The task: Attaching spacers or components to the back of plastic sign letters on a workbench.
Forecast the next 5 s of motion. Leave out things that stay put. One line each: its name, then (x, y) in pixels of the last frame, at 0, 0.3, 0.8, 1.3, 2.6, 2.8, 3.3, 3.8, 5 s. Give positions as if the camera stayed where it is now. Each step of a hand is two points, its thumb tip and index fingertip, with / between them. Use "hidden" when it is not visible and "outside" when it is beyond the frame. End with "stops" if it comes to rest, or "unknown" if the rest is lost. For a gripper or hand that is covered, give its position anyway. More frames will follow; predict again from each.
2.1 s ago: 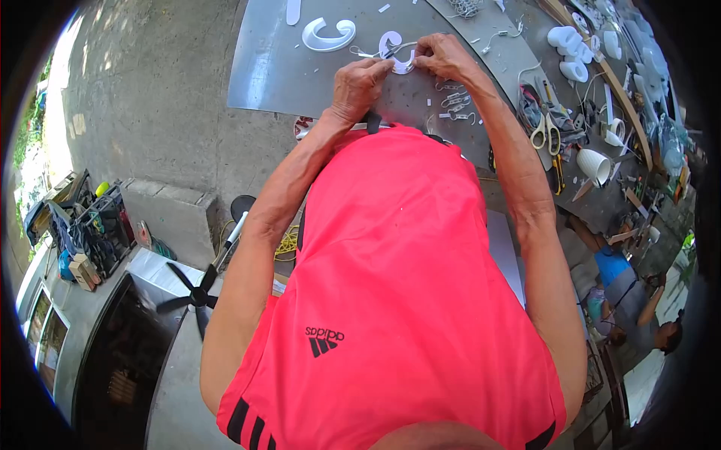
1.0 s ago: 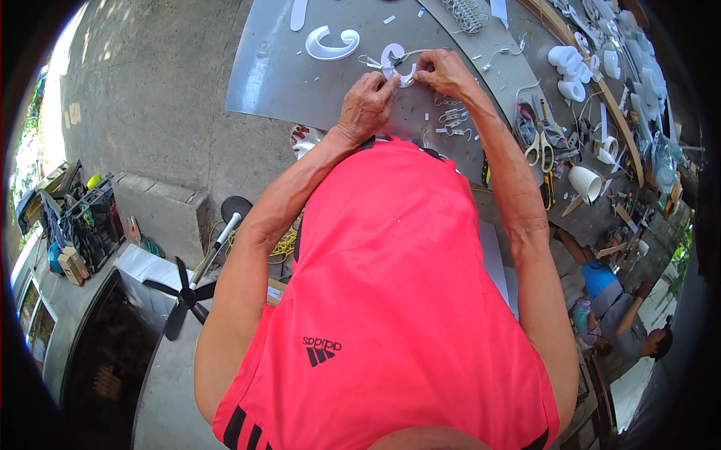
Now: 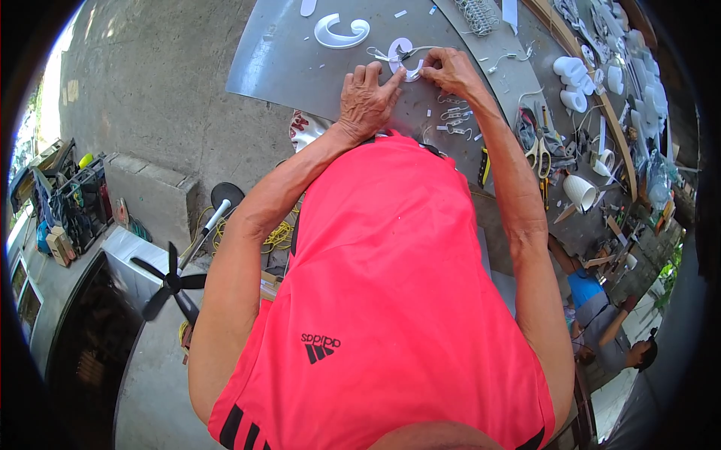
cream-handled scissors: (537, 148) (537, 148) (537, 148) (537, 148) (538, 151) (534, 150) (471, 145) (455, 131) (511, 119)
short wired string of white LED modules: (388, 57) (387, 57) (390, 52) (402, 73) (402, 69) (407, 69) (428, 58) (428, 64) (414, 65)
left hand: (397, 94)/(405, 71) (396, 92)/(404, 71) (397, 91)/(404, 71) (411, 82)/(409, 63) (406, 76)/(397, 70) (414, 74)/(406, 68) (430, 60)/(425, 62) (436, 73)/(427, 78) (411, 71)/(413, 65)
right hand: (421, 70)/(425, 68) (419, 70)/(425, 68) (420, 69)/(425, 68) (415, 78)/(421, 74) (530, 166)/(539, 161) (525, 160)/(538, 160) (461, 172)/(468, 148) (444, 149)/(444, 136) (499, 128)/(504, 127)

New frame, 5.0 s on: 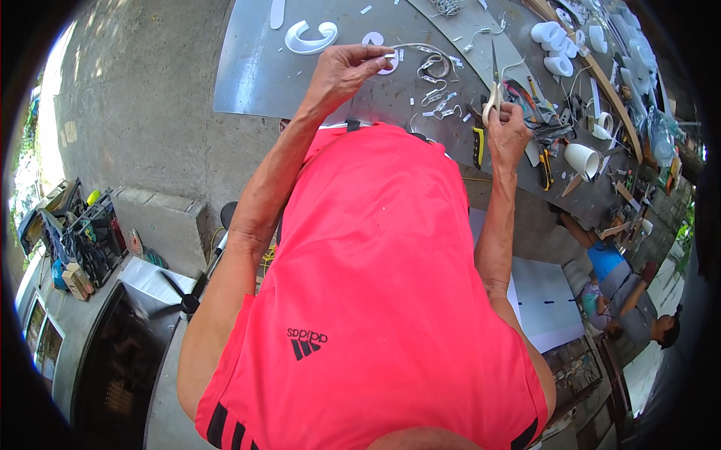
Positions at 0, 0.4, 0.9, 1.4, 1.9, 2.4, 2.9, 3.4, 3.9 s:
short wired string of white LED modules: (388, 56) (367, 83) (349, 75) (371, 67) (382, 74) stops
left hand: (385, 62)/(388, 57) (361, 96)/(370, 79) (346, 76)/(340, 64) (367, 71)/(373, 68) (377, 73)/(382, 72) (375, 77)/(380, 74) (374, 74)/(379, 73) (366, 73)/(376, 73) (379, 80)/(376, 78)
right hand: (487, 107)/(493, 105) (468, 90)/(467, 86) (377, 68)/(369, 62) (386, 46)/(384, 40) (380, 58)/(384, 62) (389, 61)/(383, 62) (388, 62)/(384, 62) (386, 74)/(384, 63) (392, 78)/(389, 70)

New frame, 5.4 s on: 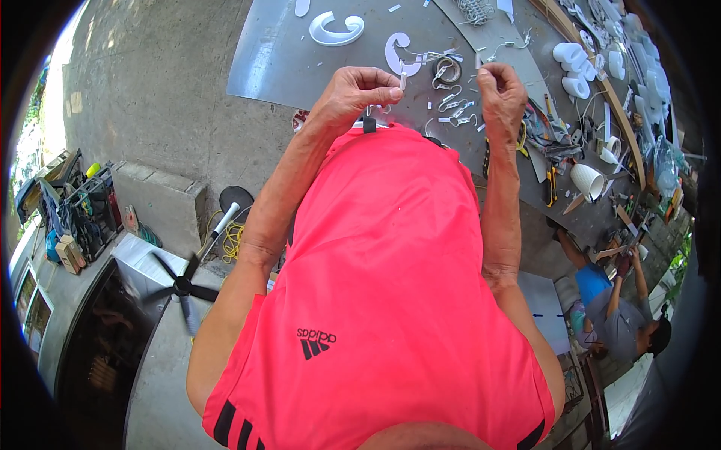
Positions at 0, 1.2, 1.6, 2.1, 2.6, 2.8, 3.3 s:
short wired string of white LED modules: (401, 83) (375, 74) (359, 28) stops
left hand: (399, 93)/(401, 91) (365, 76)/(363, 71) (350, 30)/(348, 25) (348, 27)/(348, 22) stops
right hand: (481, 73)/(479, 72) (393, 76)/(390, 68) (367, 33)/(373, 30) (367, 31)/(369, 23) stops

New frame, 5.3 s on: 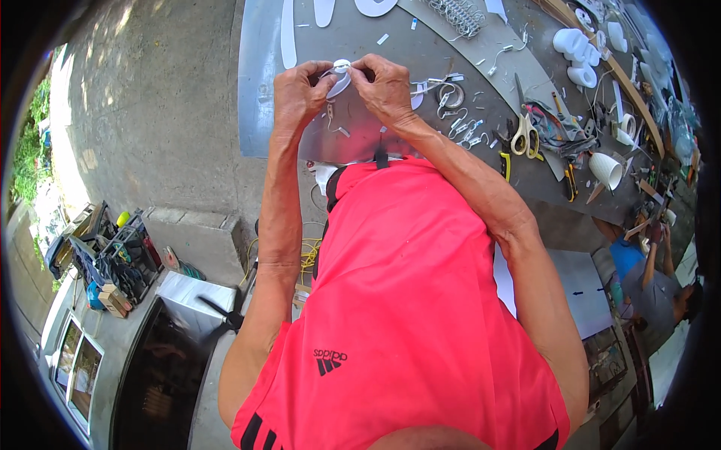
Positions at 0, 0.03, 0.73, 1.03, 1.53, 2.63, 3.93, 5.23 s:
white hollow plastic letter C: (339, 82) (339, 82) (335, 93) (333, 110) (333, 108) (341, 95) (334, 112) (325, 110)
short wired string of white LED modules: (337, 72) (337, 71) (332, 106) (327, 117) (331, 108) (427, 126) (408, 126) (391, 80)
left hand: (335, 75)/(331, 65) (334, 76)/(330, 66) (343, 99)/(325, 79) (323, 100)/(312, 88) (320, 123)/(317, 100) (352, 95)/(328, 71) (342, 114)/(317, 117) (388, 68)/(385, 62)
right hand: (350, 70)/(356, 69) (350, 69)/(356, 69) (341, 73)/(343, 68) (341, 73)/(341, 67) (344, 72)/(344, 66) (449, 118)/(444, 110) (424, 114)/(421, 111) (407, 81)/(409, 82)

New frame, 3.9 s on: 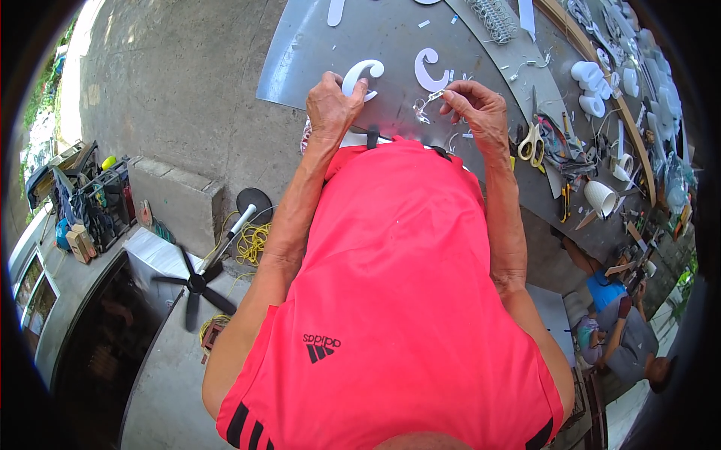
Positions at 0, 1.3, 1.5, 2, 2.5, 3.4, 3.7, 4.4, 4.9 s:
short wired string of white LED modules: (429, 102) (419, 64) (422, 62) (419, 62) (420, 65) stops
left hand: (365, 83)/(339, 83) (419, 52)/(418, 47) (418, 52)/(418, 48) (419, 56)/(417, 50) (420, 58)/(420, 51) stops
right hand: (448, 94)/(444, 92) (434, 68)/(435, 70) stops

